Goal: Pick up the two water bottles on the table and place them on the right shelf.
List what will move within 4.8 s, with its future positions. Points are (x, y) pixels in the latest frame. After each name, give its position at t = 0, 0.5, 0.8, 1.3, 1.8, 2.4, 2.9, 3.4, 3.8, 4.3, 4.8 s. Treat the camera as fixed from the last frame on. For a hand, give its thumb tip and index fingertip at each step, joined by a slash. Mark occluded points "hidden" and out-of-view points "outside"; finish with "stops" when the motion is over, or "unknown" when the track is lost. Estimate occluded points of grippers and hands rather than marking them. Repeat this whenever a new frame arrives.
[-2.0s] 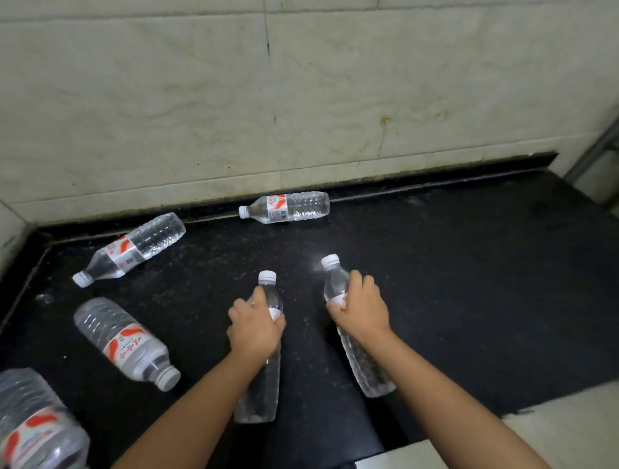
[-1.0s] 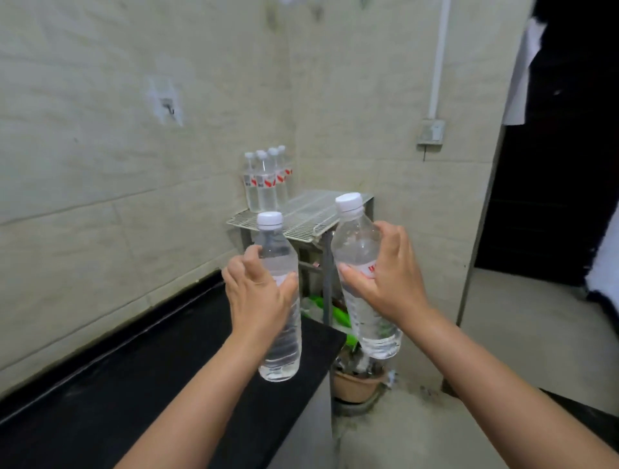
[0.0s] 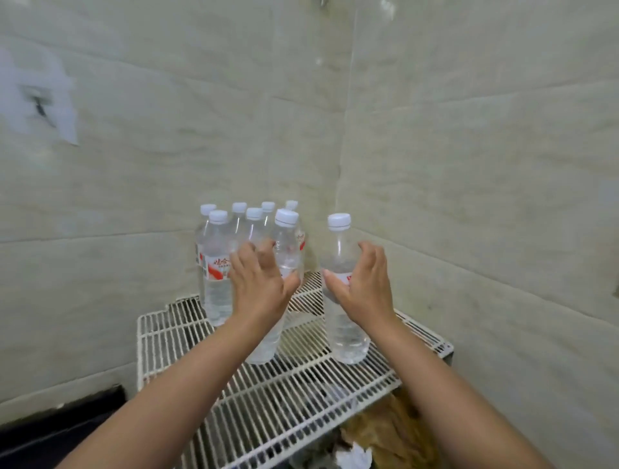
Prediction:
clear water bottle with white cap: (275, 288) (296, 270) (298, 268) (297, 271) (294, 270) (287, 257) (288, 255) (293, 266) (293, 266) hidden hidden
clear water bottle with white cap: (344, 292) (333, 264) (331, 263) (335, 265) (341, 266) (320, 249) (310, 252) (321, 246) hidden hidden hidden
left hand: (303, 269)/(275, 243) (309, 256)/(287, 232) (295, 233)/(272, 220) (297, 223)/(291, 208) (296, 224)/(290, 208) (289, 215)/(280, 210) (290, 218)/(282, 205) (236, 247)/(218, 230) outside unknown
right hand: (323, 274)/(358, 248) (327, 254)/(337, 228) (330, 240)/(331, 226) (320, 213)/(331, 218) (329, 225)/(323, 214) (314, 213)/(306, 202) (298, 214)/(293, 201) (278, 250)/(272, 227) outside unknown

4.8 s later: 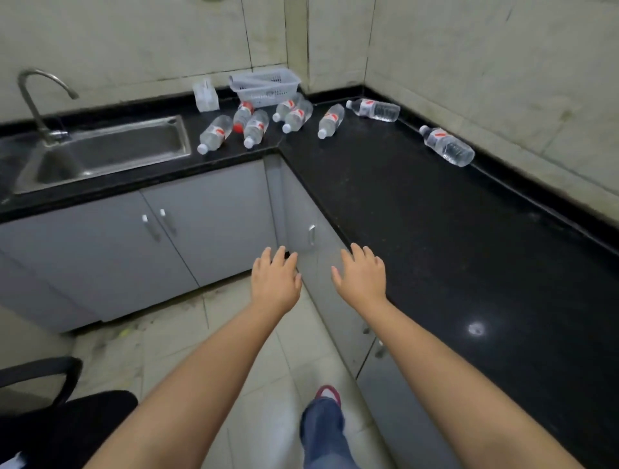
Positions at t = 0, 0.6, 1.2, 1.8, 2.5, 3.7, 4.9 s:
clear water bottle with white cap: (331, 121) (331, 121) (329, 123) (355, 144) (359, 139) (434, 116) hidden
clear water bottle with white cap: (448, 146) (448, 146) (448, 146) (448, 146) (424, 161) (420, 158) hidden
left hand: (298, 269)/(293, 247) (303, 163)/(301, 154) (321, 118)/(338, 116) (369, 138)/(378, 132) (375, 132)/(376, 129) (415, 132)/(436, 88) unknown
right hand: (334, 301)/(345, 279) (350, 166)/(359, 158) (353, 160)/(364, 154) (405, 144)/(416, 141) (418, 147)/(432, 151) (409, 131)/(433, 126) unknown

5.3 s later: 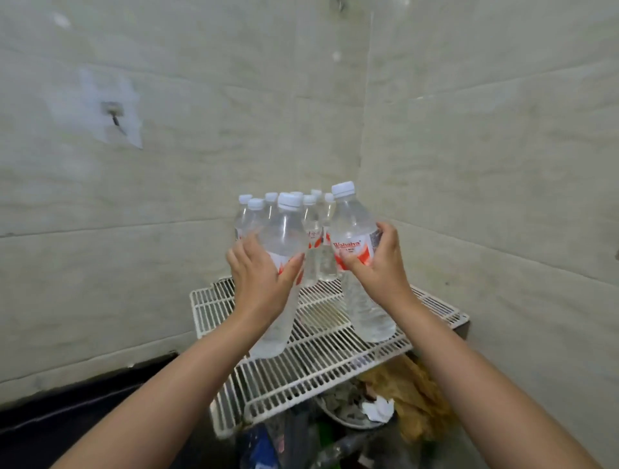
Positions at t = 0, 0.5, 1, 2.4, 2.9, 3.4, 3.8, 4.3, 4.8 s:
clear water bottle with white cap: (279, 276) (282, 264) (292, 262) (296, 265) (291, 255) (278, 255) (277, 255) (278, 252) hidden
clear water bottle with white cap: (360, 264) (328, 256) (336, 257) (343, 259) (334, 250) (306, 249) (305, 249) (305, 249) hidden
left hand: (296, 252)/(253, 230) (291, 243)/(251, 245) (286, 218)/(267, 204) (291, 218)/(284, 211) (288, 211)/(278, 200) (269, 217)/(267, 220) (271, 216)/(265, 201) (221, 220)/(214, 204) outside
right hand: (337, 254)/(369, 224) (310, 253)/(323, 226) (323, 252)/(330, 225) (330, 217)/(318, 213) (320, 214)/(333, 215) (288, 213)/(301, 214) (288, 211)/(295, 212) (263, 212)/(267, 208) outside

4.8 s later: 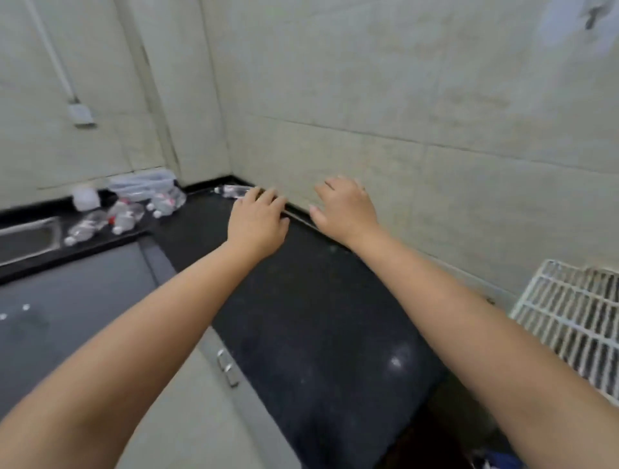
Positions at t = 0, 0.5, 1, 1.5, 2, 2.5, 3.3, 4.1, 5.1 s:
clear water bottle with white cap: (169, 204) (169, 204) (169, 204) (169, 204) (165, 207) (180, 212) (184, 212) (193, 222) (338, 216)
clear water bottle with white cap: (233, 191) (233, 191) (233, 191) (233, 191) (233, 191) (233, 191) (216, 210) (162, 243) (365, 286)
left hand: (290, 217)/(280, 202) (135, 262)/(135, 244) (124, 257)/(128, 248) (118, 216)/(122, 209) (153, 204)/(166, 201) (168, 212)/(182, 207) (174, 216)/(187, 204) (179, 228)/(183, 202) (317, 202)/(332, 166)
right hand: (313, 208)/(323, 195) (167, 256)/(179, 243) (146, 252)/(157, 241) (146, 215)/(155, 212) (179, 205)/(189, 203) (212, 194)/(219, 193) (205, 204)/(220, 202) (159, 223)/(173, 226) (300, 234)/(376, 259)

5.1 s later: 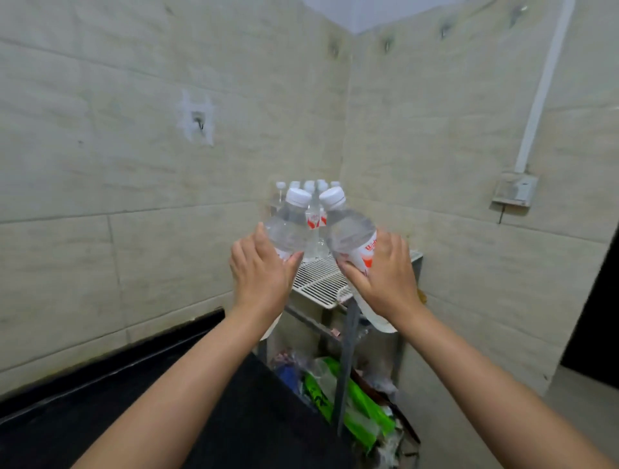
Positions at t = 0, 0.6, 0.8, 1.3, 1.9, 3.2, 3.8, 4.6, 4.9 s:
clear water bottle with white cap: (281, 259) (332, 217) (342, 221) (344, 223) (347, 225) (359, 219) (342, 216) stops
clear water bottle with white cap: (361, 259) (374, 215) (370, 216) (363, 220) (372, 217) (380, 208) (361, 210) (363, 205) hidden
left hand: (296, 249)/(256, 227) (347, 206)/(316, 200) (353, 209)/(323, 202) (354, 215)/(326, 208) (350, 198)/(340, 193) (362, 192)/(353, 188) (343, 193)/(334, 187) (316, 194)/(305, 189) (278, 263)/(254, 248)
right hand: (340, 258)/(371, 238) (367, 209)/(374, 203) (368, 209)/(365, 206) (362, 222)/(357, 209) (360, 193)/(363, 192) (368, 189)/(363, 183) (348, 191)/(343, 184) (337, 183)/(332, 172) (281, 240)/(266, 228)

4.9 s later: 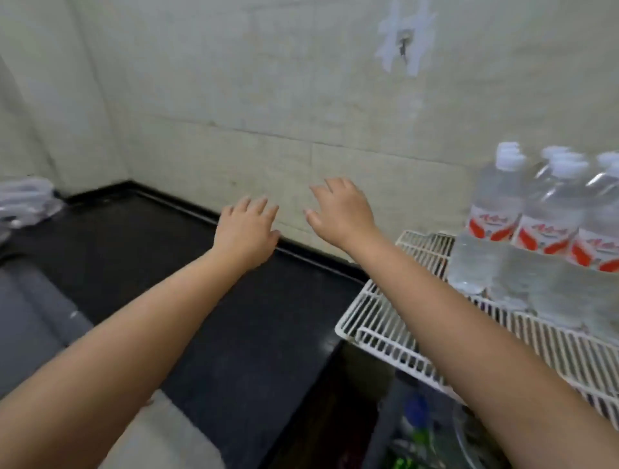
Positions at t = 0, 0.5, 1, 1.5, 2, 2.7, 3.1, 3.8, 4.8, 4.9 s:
clear water bottle with white cap: hidden outside outside outside outside outside outside (64, 236) (87, 239) (90, 234)
clear water bottle with white cap: hidden outside outside outside outside outside outside (113, 251) (113, 263) (109, 261)
left hand: (280, 226)/(274, 198) outside outside outside outside outside outside (76, 232)/(75, 234) (101, 234)/(114, 226) (102, 231)/(117, 222)
right hand: (308, 206)/(316, 185) (25, 359)/(37, 336) outside outside outside outside outside (101, 247)/(101, 243) (110, 244)/(131, 239) (106, 243)/(127, 237)

